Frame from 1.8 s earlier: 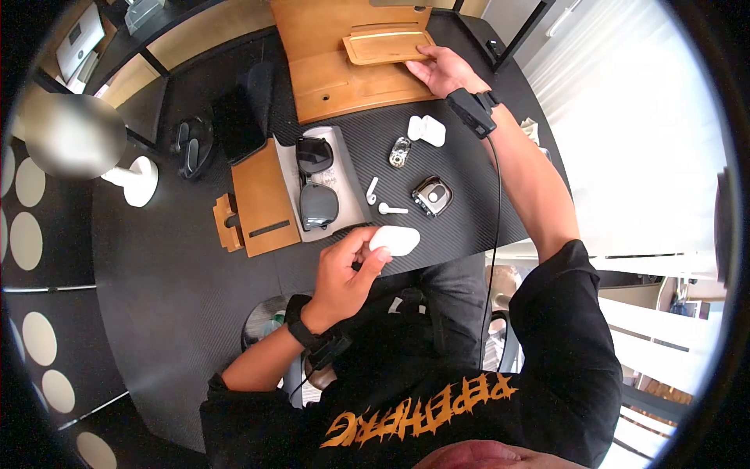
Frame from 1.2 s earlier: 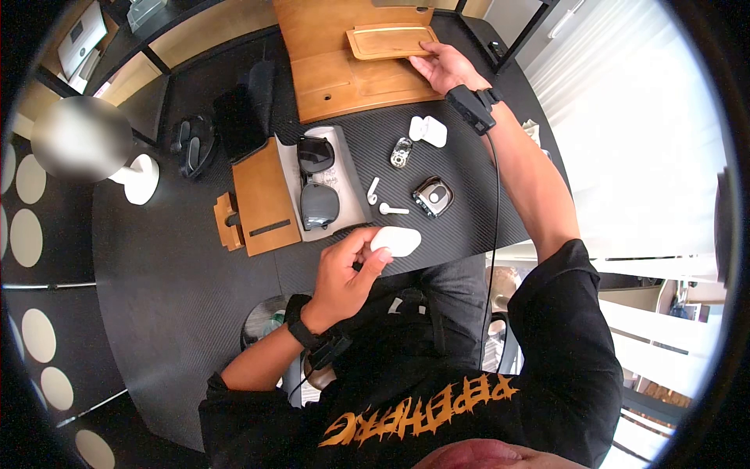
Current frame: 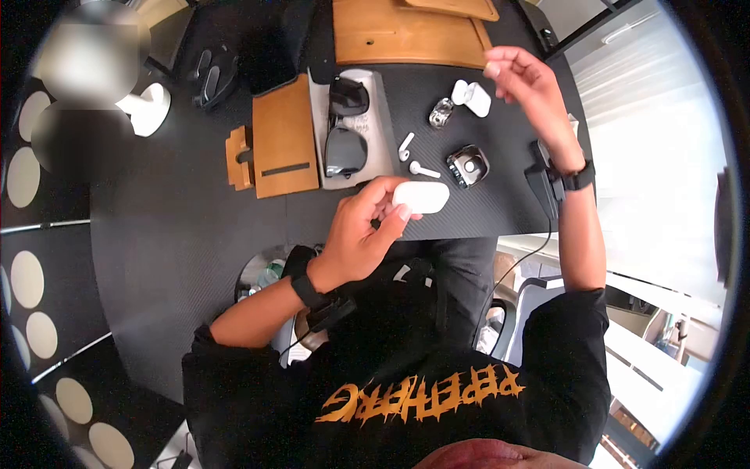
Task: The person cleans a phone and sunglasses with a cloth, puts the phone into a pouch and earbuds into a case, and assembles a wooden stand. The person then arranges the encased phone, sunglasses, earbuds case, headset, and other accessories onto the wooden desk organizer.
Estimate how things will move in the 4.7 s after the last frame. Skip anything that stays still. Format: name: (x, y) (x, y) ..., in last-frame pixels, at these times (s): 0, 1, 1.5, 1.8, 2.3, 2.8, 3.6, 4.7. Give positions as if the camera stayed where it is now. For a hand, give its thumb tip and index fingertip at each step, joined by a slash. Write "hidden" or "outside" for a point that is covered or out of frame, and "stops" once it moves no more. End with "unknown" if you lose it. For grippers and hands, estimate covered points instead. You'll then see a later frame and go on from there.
closed white earbuds case: (421, 197) (400, 216) (408, 215) (412, 215) (410, 217) (411, 216) (410, 218) (403, 222)
notched wooden ledge piece: (239, 158) (239, 158) (238, 167) (234, 177) (283, 171) (280, 173) (269, 181) (372, 26)
slotted wooden panel: (285, 138) (285, 138) (285, 138) (285, 138) (285, 138) (279, 152) (260, 130) outside
left hand: (404, 207)/(412, 189) (415, 228)/(405, 213) (421, 236)/(404, 221) (422, 239)/(405, 222) (422, 239)/(403, 225) (424, 239)/(406, 224) (422, 243)/(419, 210) (424, 236)/(408, 223)
right hand: (489, 68)/(485, 59) (270, 181)/(258, 151) (248, 144)/(237, 148) (257, 164)/(246, 162) (302, 165)/(294, 156) (298, 166)/(292, 158) (296, 169)/(286, 164) (397, 22)/(389, 11)

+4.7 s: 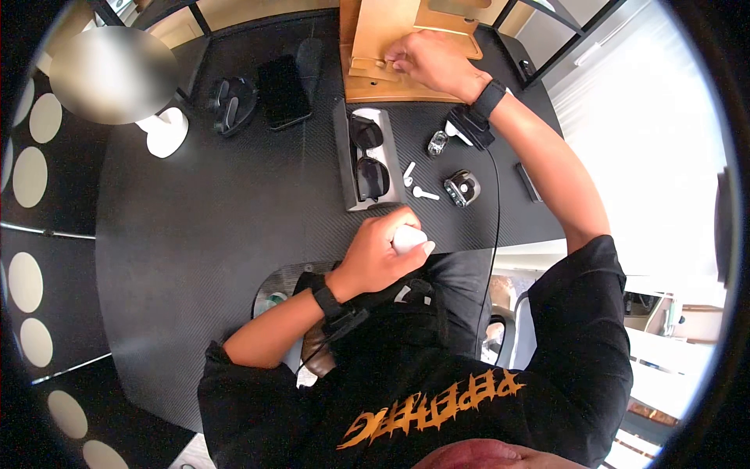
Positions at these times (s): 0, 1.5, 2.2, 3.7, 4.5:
closed white earbuds case: (409, 239) (420, 223) (489, 168) (496, 162) (496, 162)
left hand: (430, 248)/(415, 238) (419, 227)/(414, 198) (422, 238)/(421, 207) (382, 189)/(370, 137) (362, 178)/(352, 167)
right hand: (398, 64)/(391, 55) (434, 245)/(423, 200) (495, 174)/(493, 150) (551, 176)/(555, 166) (542, 162)/(544, 149)

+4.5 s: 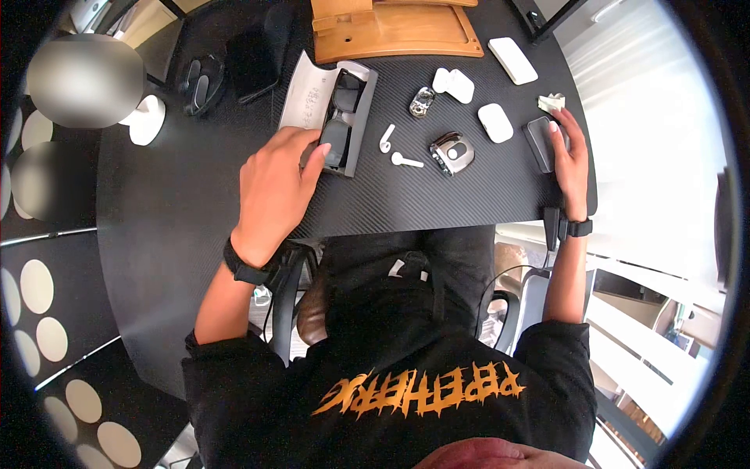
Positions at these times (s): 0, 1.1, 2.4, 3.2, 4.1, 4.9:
gray folding sunglasses case: (333, 115) (347, 115) (343, 116) outside outside outside
left hand: (325, 148)/(316, 136) (353, 176)/(343, 109) (334, 162)/(312, 98) (322, 142)/(310, 104) (314, 138)/(309, 109) (271, 84)/(242, 59)
right hand: (553, 126)/(556, 111) (563, 127)/(562, 116) (396, 125)/(360, 77) (446, 2)/outside outside outside

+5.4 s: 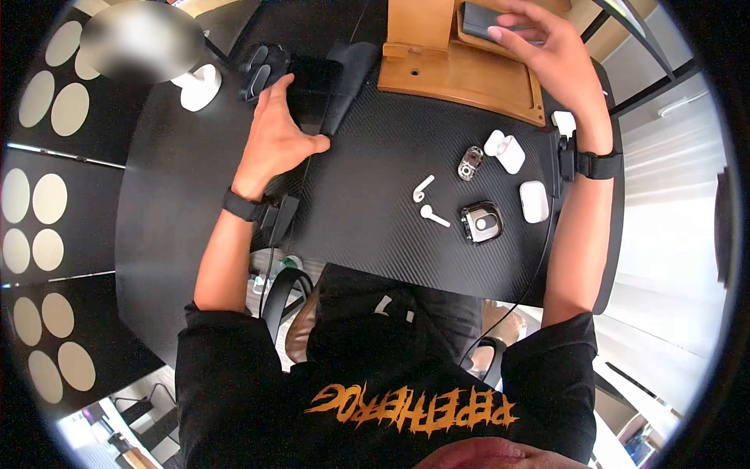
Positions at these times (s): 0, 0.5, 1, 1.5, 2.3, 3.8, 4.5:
black smartphone: (312, 93) (367, 69) (445, 29) (432, 36) (381, 86) (368, 117) (372, 111)
black leather pouch: (348, 82) (346, 82) (345, 82) (346, 87) (324, 102) (327, 106) (334, 101)
left hand: (315, 137)/(286, 77) (374, 140)/(323, 41) (342, 107)/(306, 72) (343, 119)/(331, 74) (356, 165)/(360, 149) (328, 107)/(297, 83) (338, 114)/(303, 81)
right hand: (497, 37)/(501, 11) (384, 83)/(392, 108) (477, 14)/(480, 44) (465, 19)/(469, 50) (397, 78)/(396, 102) (382, 110)/(405, 135) (385, 99)/(409, 127)

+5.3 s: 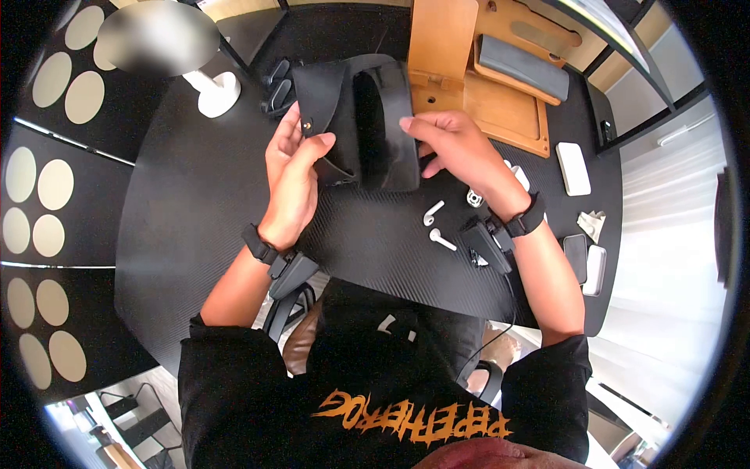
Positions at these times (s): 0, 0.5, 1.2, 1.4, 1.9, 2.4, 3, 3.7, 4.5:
black smartphone: (388, 127) (394, 125) (383, 134) (364, 119) (349, 93) (354, 109) hidden hidden hidden
black leather pouch: (332, 121) (345, 114) (351, 137) (337, 125) (336, 123) (333, 126) (348, 137) (368, 143) (449, 43)
left hand: (330, 137)/(312, 98) (367, 154)/(327, 98) (338, 128)/(361, 122) (309, 112)/(340, 109) (319, 117)/(347, 110) (316, 123)/(355, 115) (342, 143)/(350, 121) (343, 154)/(362, 115) (350, 138)/(342, 104)
right hand: (400, 118)/(408, 151) (399, 113)/(394, 137) (403, 117)/(426, 96) (401, 141)/(419, 161) (390, 126)/(416, 145) (387, 129)/(389, 101) (391, 174)/(376, 132) (391, 164)/(386, 123) (448, 73)/(456, 63)

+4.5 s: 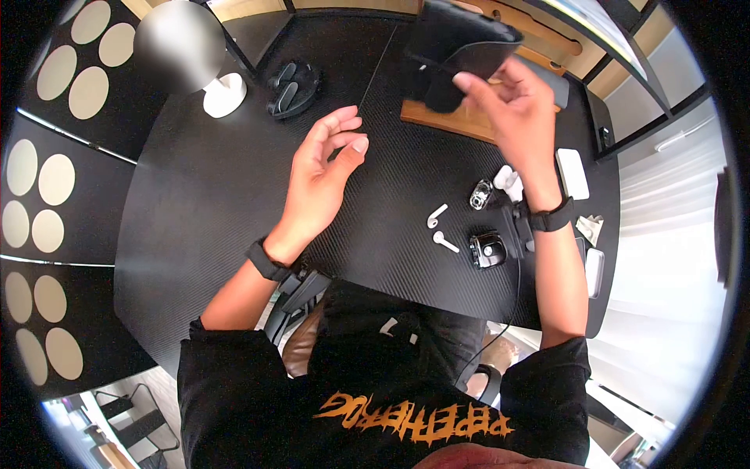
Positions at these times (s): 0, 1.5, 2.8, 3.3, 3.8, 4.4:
black leather pouch: (457, 52) (444, 35) stops
black headset: (293, 90) (300, 105) (579, 139) (596, 68) (573, 51) (577, 58)
left hand: (359, 141)/(351, 108) (297, 138)/(285, 122) (345, 135)/(351, 119) (354, 148)/(352, 135) stops
right hand: (455, 81)/(462, 71) (445, 84)/(450, 62) (607, 116)/(588, 133) (593, 75)/(592, 75) (570, 53)/(572, 50) (582, 69)/(586, 59)

